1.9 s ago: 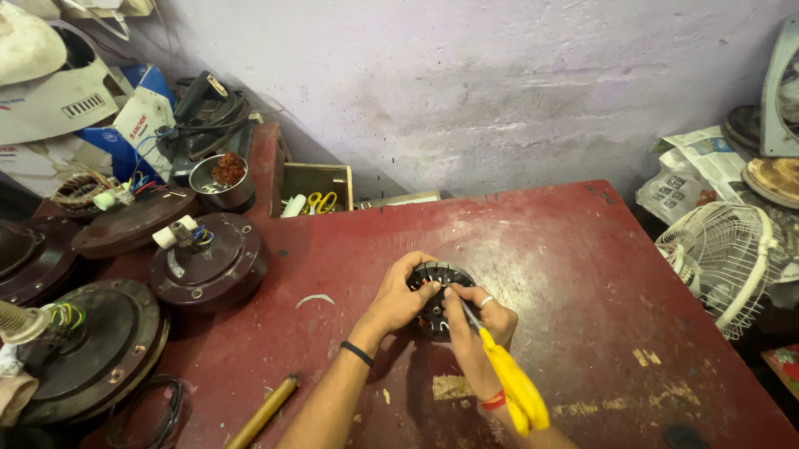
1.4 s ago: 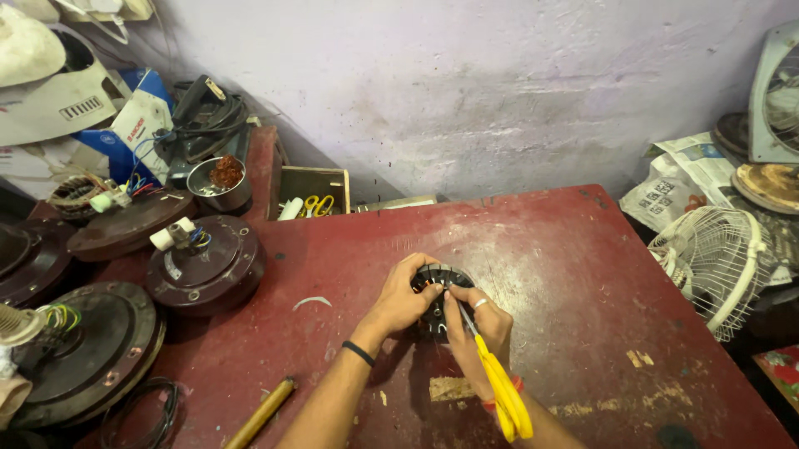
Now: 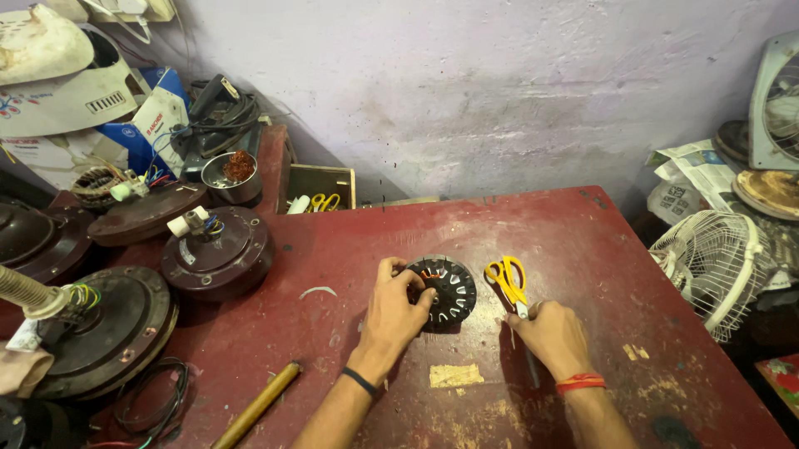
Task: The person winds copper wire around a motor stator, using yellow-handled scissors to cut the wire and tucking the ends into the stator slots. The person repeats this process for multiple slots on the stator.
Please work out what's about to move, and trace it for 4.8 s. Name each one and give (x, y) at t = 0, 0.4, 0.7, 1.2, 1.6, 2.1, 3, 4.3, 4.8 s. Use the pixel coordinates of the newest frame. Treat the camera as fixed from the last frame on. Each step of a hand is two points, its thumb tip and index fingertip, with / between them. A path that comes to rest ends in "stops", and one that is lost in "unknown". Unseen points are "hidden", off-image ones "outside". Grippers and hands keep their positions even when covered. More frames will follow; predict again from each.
large yellow-handled scissors: (517, 303) (505, 283) stops
left hand: (431, 292)/(419, 289) (424, 304)/(420, 302) (434, 319)/(434, 328) (425, 294)/(431, 301) (423, 275)/(429, 281) (426, 271)/(426, 277) (428, 266)/(422, 268) (434, 271)/(427, 270) (430, 294)/(428, 284)
right hand: (509, 318)/(531, 324) (452, 289)/(444, 267) (439, 296)/(427, 280) (437, 294)/(433, 281) (442, 282)/(442, 279) (452, 265)/(450, 261) (442, 252)/(436, 254) (446, 255)/(438, 255) (444, 270)/(438, 266)

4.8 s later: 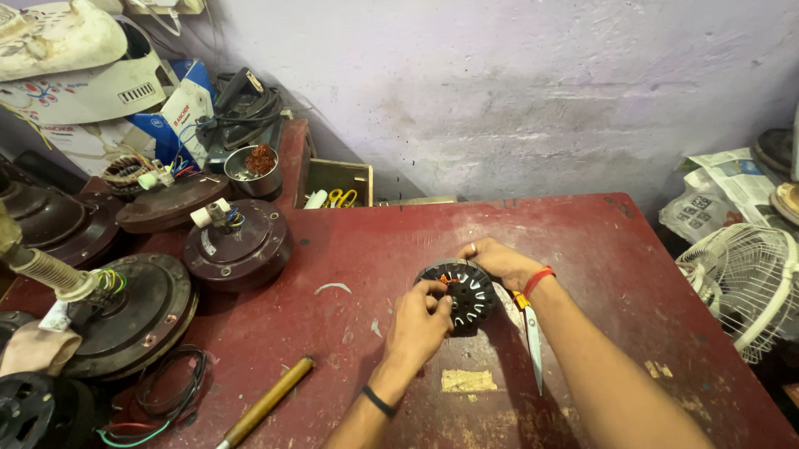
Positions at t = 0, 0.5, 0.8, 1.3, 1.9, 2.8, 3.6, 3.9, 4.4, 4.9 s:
black motor stator with copper windings: (456, 294) (453, 298) (454, 299) (452, 299) (457, 302) (463, 298) (458, 295) (460, 298) (469, 303) (466, 301)
left hand: (447, 297)/(445, 288) (435, 318)/(442, 314) (437, 318)/(445, 315) (439, 279)/(428, 254) (459, 286)/(454, 271) (463, 283)/(462, 269) (459, 282)/(454, 269) (461, 290)/(456, 272) (477, 298)/(465, 283) (471, 300)/(460, 283)
right hand: (462, 273)/(455, 270) (472, 284)/(465, 264) (472, 286)/(470, 263) (465, 284)/(466, 261) (472, 282)/(475, 263) (427, 397)/(429, 397) (458, 304)/(463, 308) (490, 290)/(492, 287) (502, 281)/(505, 279) (490, 271)/(491, 271)

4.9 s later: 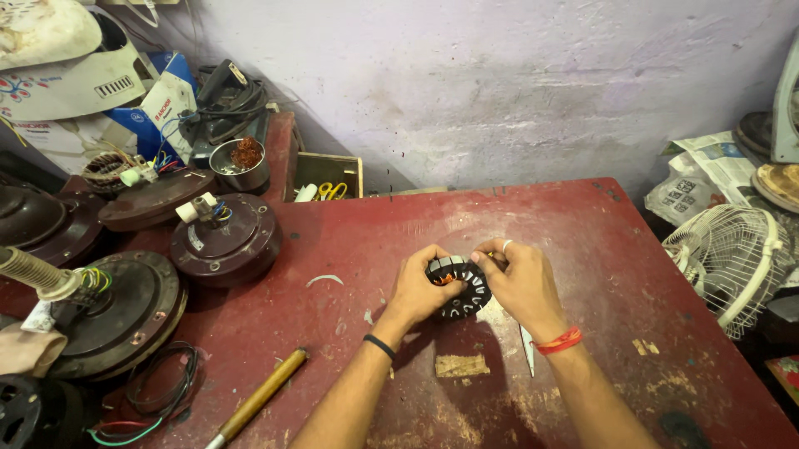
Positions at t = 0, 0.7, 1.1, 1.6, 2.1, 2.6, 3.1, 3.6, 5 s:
black motor stator with copper windings: (457, 286) (468, 293) (459, 289) (440, 283) (441, 283) stops
large yellow-handled scissors: (526, 338) (526, 338) (526, 338) (526, 338) (526, 338) (526, 338) (526, 338) (513, 293) (461, 217)
left hand: (462, 285)/(451, 269) (473, 300)/(473, 271) (466, 292)/(461, 268) (441, 276)/(429, 258) (440, 279)/(430, 260) (434, 285)/(432, 265) (443, 273)/(426, 262) (445, 276)/(433, 271) (439, 272)/(435, 263)
right hand: (480, 255)/(481, 256) (468, 250)/(474, 248) (472, 269)/(472, 258) (445, 274)/(446, 269) (445, 285)/(445, 283) (455, 331)/(448, 325) (496, 350)/(494, 345) (521, 342)/(534, 346) (453, 256)/(450, 253)

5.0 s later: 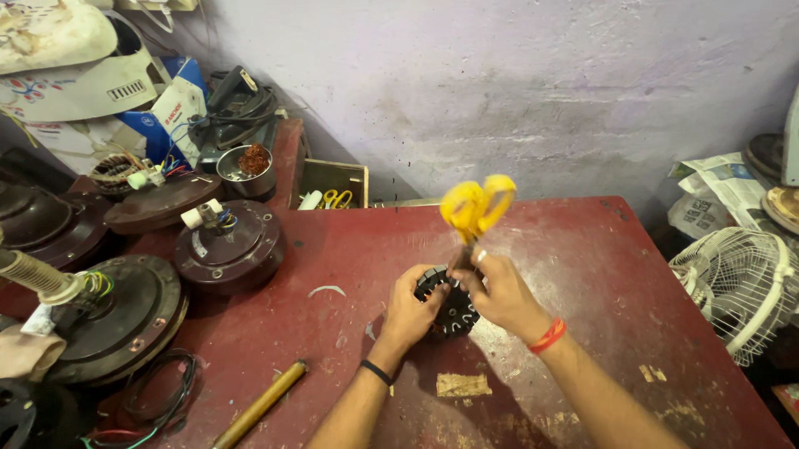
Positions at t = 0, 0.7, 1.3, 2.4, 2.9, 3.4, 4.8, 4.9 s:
large yellow-handled scissors: (471, 233) (540, 260) (533, 288) stops
left hand: (445, 286)/(442, 276) (445, 286)/(441, 275) (460, 292)/(462, 271) (454, 294)/(446, 298) (461, 397)/(462, 399) (448, 314)/(445, 321) (444, 278)/(443, 282) (443, 280)/(439, 277)
right hand: (461, 271)/(458, 267) (521, 306)/(519, 311) (497, 286)/(505, 269) (463, 286)/(463, 258) (461, 292)/(455, 277) (457, 299)/(457, 291) (454, 291)/(454, 269) (455, 292)/(453, 274)

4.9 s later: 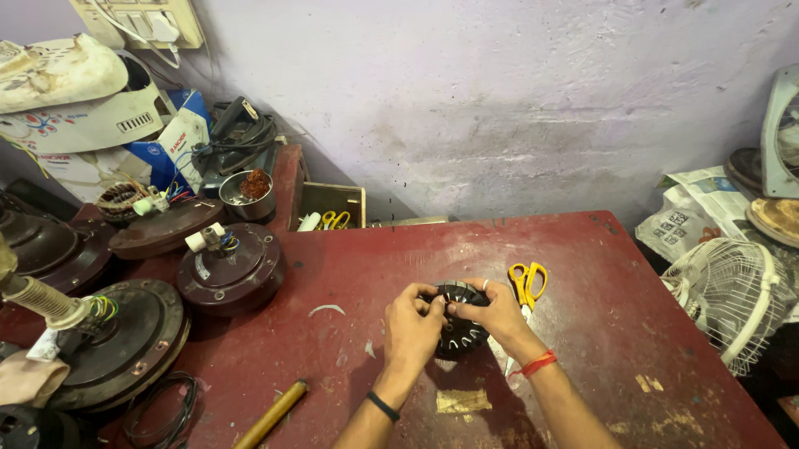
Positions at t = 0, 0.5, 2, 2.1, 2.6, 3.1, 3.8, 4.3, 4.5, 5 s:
black motor stator with copper windings: (456, 319) (457, 320) (451, 320) (451, 321) (455, 320) (459, 321) (451, 318) (455, 339) (444, 337) (450, 347)
large yellow-handled scissors: (527, 302) (527, 302) (527, 302) (527, 302) (527, 302) (527, 302) (527, 302) (509, 312) (505, 317) (551, 265)
left hand: (439, 297)/(436, 295) (441, 300)/(440, 298) (426, 351)/(439, 345) (425, 354)/(439, 349) (449, 299)/(444, 277) (462, 304)/(455, 287) (448, 305)/(440, 287) (445, 339)/(445, 317) (434, 339)/(434, 317) (448, 361)/(440, 336)
right hand: (452, 309)/(449, 291) (455, 309)/(447, 295) (465, 303)/(460, 298) (465, 304)/(459, 298) (468, 304)/(462, 297) (475, 309)/(485, 300) (460, 380)/(477, 398) (509, 347)/(528, 348) (505, 349)/(520, 359) (510, 311)/(516, 298)

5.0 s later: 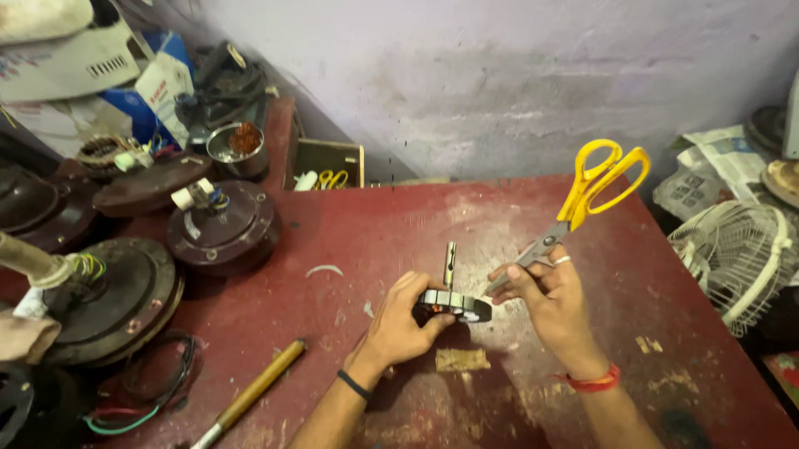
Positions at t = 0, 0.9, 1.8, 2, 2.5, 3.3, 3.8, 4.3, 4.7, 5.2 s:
black motor stator with copper windings: (452, 304) (449, 328) (460, 281) (454, 280) (451, 282) (451, 277) (457, 278) (458, 276) (459, 275) (464, 274)
large yellow-handled scissors: (569, 218) (502, 248) (536, 271) (532, 283) (525, 271) stops
left hand: (450, 318)/(443, 294) (449, 342)/(445, 317) (467, 274)/(453, 260) (461, 265)/(446, 258) (437, 261)/(436, 263) (448, 270)/(433, 251) (450, 273)/(437, 249) (466, 274)/(457, 268) (473, 282)/(458, 272) (479, 287)/(461, 286)
right hand: (515, 269)/(522, 257) (469, 297)/(480, 286) (532, 302)/(532, 300) (527, 319)/(537, 315) (456, 301)/(442, 283) (470, 295)/(468, 290) (477, 253)/(474, 243) (485, 257)/(473, 241) (477, 253)/(473, 240) (473, 243)/(476, 240)

